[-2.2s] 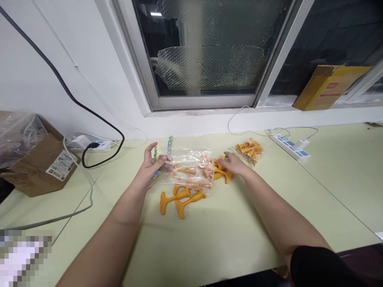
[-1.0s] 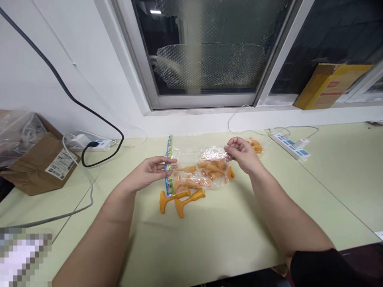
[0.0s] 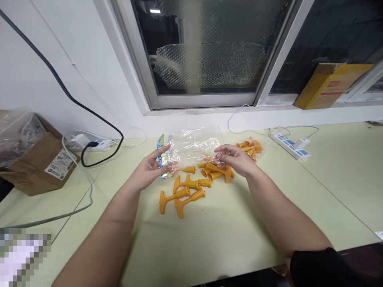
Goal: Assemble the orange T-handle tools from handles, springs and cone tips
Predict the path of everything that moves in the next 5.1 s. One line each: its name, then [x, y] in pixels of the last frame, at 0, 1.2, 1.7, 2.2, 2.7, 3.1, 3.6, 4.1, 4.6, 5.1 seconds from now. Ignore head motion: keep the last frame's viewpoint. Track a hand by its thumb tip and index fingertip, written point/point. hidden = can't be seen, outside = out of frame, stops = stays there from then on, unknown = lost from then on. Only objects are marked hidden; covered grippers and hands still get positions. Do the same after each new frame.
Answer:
clear plastic bag with colorful header: [189, 150] [195, 230] [189, 156] [189, 142] stops
clear plastic bag with colorful header: [250, 148] [250, 148] [250, 148] [250, 148] [250, 148] [250, 148] [249, 148] [243, 148] [230, 146] [203, 146]
bunch of orange T-handle corkscrews: [251, 147] [251, 147] [251, 147] [251, 147] [251, 147] [251, 147] [247, 148] [243, 147] [230, 145] [202, 146]
left hand: [172, 168]/[170, 146] [183, 183]/[187, 159] [162, 161]/[158, 148] [174, 145]/[170, 143] [170, 150]/[172, 146] [172, 151]/[175, 148] [182, 167]/[184, 163] [193, 170]/[194, 168] [199, 173]/[201, 171] [200, 170]/[195, 151]
right hand: [218, 156]/[216, 151] [222, 188]/[206, 183] [218, 156]/[214, 143] [211, 146]/[209, 139] [207, 150]/[207, 144] [208, 161]/[207, 157] [240, 154]/[245, 145] [242, 158]/[240, 156] [235, 157]/[234, 158] [207, 171]/[207, 175]

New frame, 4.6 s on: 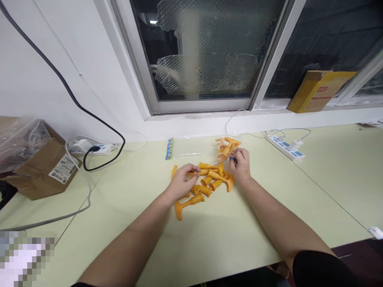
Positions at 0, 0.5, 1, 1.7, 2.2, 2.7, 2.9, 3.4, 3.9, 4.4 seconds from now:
clear plastic bag with colorful header: [227, 148] [202, 147] [182, 158] [193, 169] [192, 169] [192, 169] [193, 166] [194, 163] [188, 158] [178, 154]
bunch of orange T-handle corkscrews: [227, 147] [201, 147] [183, 157] [193, 168] [192, 169] [193, 169] [195, 166] [200, 162] [218, 152] [233, 154]
left hand: [199, 175]/[201, 173] [199, 170]/[195, 153] [172, 156]/[180, 154] [181, 160]/[185, 158] [180, 156]/[182, 157] unknown
right hand: [233, 159]/[232, 160] [206, 172]/[206, 175] [212, 157]/[211, 153] [208, 178]/[203, 153] [200, 173]/[200, 161] [200, 171]/[201, 160] [202, 168]/[202, 157] [208, 163]/[207, 155] [225, 153]/[224, 146] [236, 154]/[237, 150]

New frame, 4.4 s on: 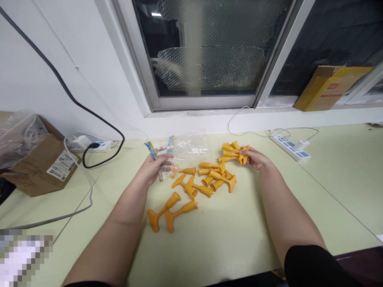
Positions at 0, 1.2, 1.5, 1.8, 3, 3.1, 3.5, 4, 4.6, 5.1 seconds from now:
clear plastic bag with colorful header: [178, 152] [185, 161] [186, 164] [185, 166] [186, 150] [187, 149] [190, 148] [186, 149] [191, 159] [192, 162]
left hand: [172, 156]/[167, 150] [163, 150]/[170, 151] [166, 151]/[167, 152] [166, 150]/[163, 149] [167, 157]/[165, 144] [168, 160]/[166, 144] [166, 160]/[163, 139] [182, 159]/[169, 136] [178, 157]/[166, 143] [176, 152]/[181, 153]
right hand: [239, 154]/[240, 149] [239, 158]/[245, 154] [239, 156]/[248, 149] [242, 154]/[251, 148] [216, 151]/[216, 156] [218, 148]/[218, 154] [225, 141]/[227, 144] [207, 149]/[202, 154] [207, 162]/[208, 157] [210, 151]/[211, 156]

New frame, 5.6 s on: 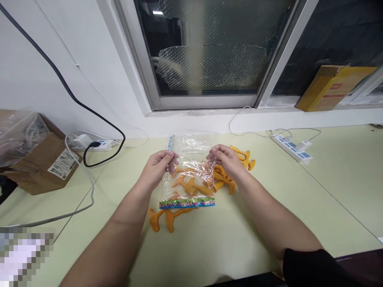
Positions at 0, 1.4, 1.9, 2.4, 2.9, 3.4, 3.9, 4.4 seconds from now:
clear plastic bag with colorful header: [189, 171] [193, 142] [193, 177] [193, 186] [188, 156] [188, 152] [194, 154] [176, 166]
left hand: [174, 152]/[176, 158] [165, 149]/[159, 141] [176, 168]/[182, 163] [182, 168]/[187, 165] [177, 160]/[172, 140] [170, 154]/[163, 143] [183, 160]/[166, 141] [163, 166]/[168, 142]
right hand: [212, 149]/[213, 155] [214, 148]/[213, 151] [217, 167]/[220, 173] [211, 155]/[215, 168] [212, 163]/[214, 158] [215, 149]/[220, 142] [194, 184]/[184, 168] [210, 155]/[212, 139]

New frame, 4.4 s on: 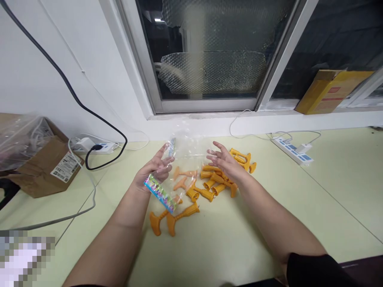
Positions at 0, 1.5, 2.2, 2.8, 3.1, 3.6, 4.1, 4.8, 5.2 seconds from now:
clear plastic bag with colorful header: [178, 169] [191, 147] [191, 157] stops
orange T-handle corkscrew: [159, 218] [159, 218] [161, 220] [165, 212] [160, 199] [183, 187] [194, 191] [195, 198] [184, 205]
orange cone cap: [175, 203] [175, 203] [177, 210] [169, 200] [163, 186] [192, 182] [211, 188] [213, 194] [205, 204]
left hand: [165, 169]/[170, 145] [179, 147]/[177, 144] [160, 231]/[164, 213] [157, 228]/[165, 219] [150, 211]/[155, 207] [185, 186]/[183, 179] [186, 194]/[189, 180] [192, 203]/[194, 186] [177, 189]/[181, 192]
right hand: [211, 158]/[213, 142] [215, 159]/[212, 157] [247, 190]/[246, 186] [244, 216]/[241, 210] [242, 215]/[240, 211] [219, 172]/[216, 172] [214, 182]/[217, 178] [214, 189]/[214, 182] [208, 200]/[208, 191]

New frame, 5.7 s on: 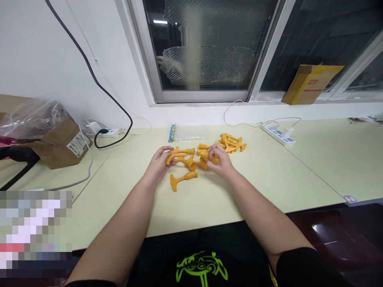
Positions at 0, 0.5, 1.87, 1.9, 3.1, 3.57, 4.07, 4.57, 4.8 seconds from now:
orange T-handle corkscrew: [176, 155] [132, 154] [139, 152] [139, 152] [143, 151] stops
orange cone cap: [209, 158] [259, 144] [260, 150] stops
orange T-handle corkscrew: [223, 160] [223, 160] [219, 160] [218, 159] [183, 158] [143, 152] [143, 157] [148, 156] [150, 155]
orange cone cap: [212, 153] [212, 153] [217, 148] [219, 146] [206, 156] [245, 147] [245, 154] stops
left hand: [172, 151]/[171, 149] [139, 153]/[129, 150] [140, 155]/[138, 156] [139, 154]/[138, 156] [177, 151]/[174, 145] [140, 151]/[136, 145] [140, 160]/[134, 155] unknown
right hand: [208, 160]/[213, 160] [254, 146]/[261, 140] [215, 150]/[215, 144] [217, 149]/[217, 143] [206, 161]/[211, 160] [243, 149]/[244, 144] [245, 151]/[247, 146] [216, 153]/[213, 147] [218, 152]/[215, 147]

